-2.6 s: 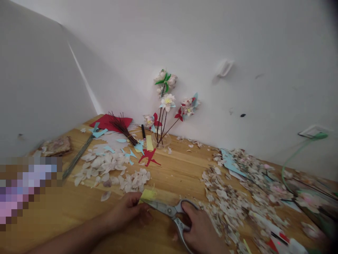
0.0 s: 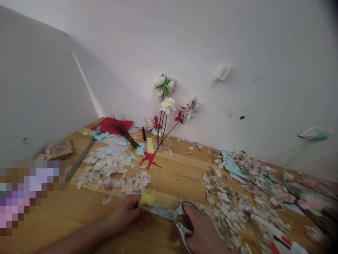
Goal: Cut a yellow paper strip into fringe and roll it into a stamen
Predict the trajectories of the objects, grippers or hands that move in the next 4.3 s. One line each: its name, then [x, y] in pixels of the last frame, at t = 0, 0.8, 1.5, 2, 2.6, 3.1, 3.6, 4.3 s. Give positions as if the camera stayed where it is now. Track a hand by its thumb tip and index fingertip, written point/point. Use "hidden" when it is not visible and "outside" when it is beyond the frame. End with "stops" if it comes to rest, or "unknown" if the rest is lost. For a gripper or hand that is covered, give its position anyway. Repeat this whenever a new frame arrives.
right hand: [179, 243]/[181, 218] [177, 246]/[179, 218] [177, 237]/[181, 224] [181, 239]/[183, 227] [180, 243]/[180, 208] [178, 246]/[180, 220] [179, 242]/[182, 221] [180, 242]/[180, 214]

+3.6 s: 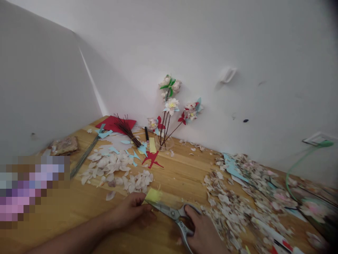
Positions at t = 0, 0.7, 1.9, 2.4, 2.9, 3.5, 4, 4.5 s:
right hand: [179, 241]/[183, 221] [181, 241]/[181, 213] [180, 241]/[181, 214] [178, 239]/[182, 223] [179, 234]/[183, 224] [180, 239]/[181, 216] [179, 235]/[183, 221] [179, 233]/[184, 222]

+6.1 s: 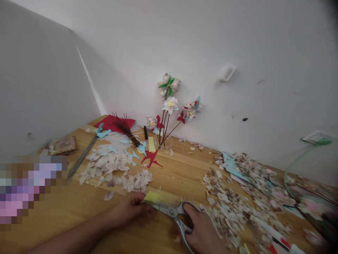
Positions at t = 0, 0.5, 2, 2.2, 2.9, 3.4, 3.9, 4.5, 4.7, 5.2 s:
left hand: [154, 208]/[155, 213] [154, 207]/[155, 211] [153, 208]/[155, 211] [154, 208]/[155, 211] [152, 210]/[158, 208] [153, 207]/[155, 209] [154, 209]/[158, 204] [154, 207]/[158, 204] [152, 208]/[158, 205] [152, 207]/[156, 207]
right hand: [179, 234]/[182, 220] [178, 232]/[182, 221] [177, 234]/[181, 221] [178, 234]/[182, 221] [178, 235]/[179, 213] [177, 236]/[181, 219] [179, 237]/[182, 221] [178, 237]/[180, 215] stops

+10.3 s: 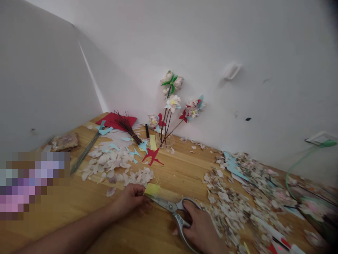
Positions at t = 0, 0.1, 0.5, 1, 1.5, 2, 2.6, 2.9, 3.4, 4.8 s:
right hand: [177, 225]/[181, 214] [177, 224]/[181, 215] [178, 225]/[183, 218] [178, 231]/[181, 210] [177, 230]/[179, 210] [178, 230]/[179, 206] [178, 234]/[180, 212] [179, 234]/[182, 216] [177, 239]/[181, 217] [180, 231]/[184, 222]

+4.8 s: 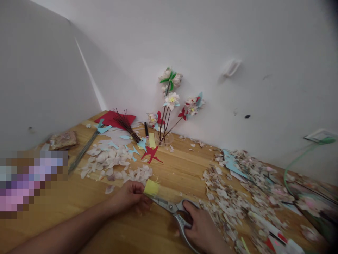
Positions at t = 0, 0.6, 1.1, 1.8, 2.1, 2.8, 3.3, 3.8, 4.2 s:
right hand: [178, 227]/[182, 219] [179, 225]/[183, 218] [179, 234]/[180, 206] [179, 231]/[180, 210] [181, 226]/[182, 214] stops

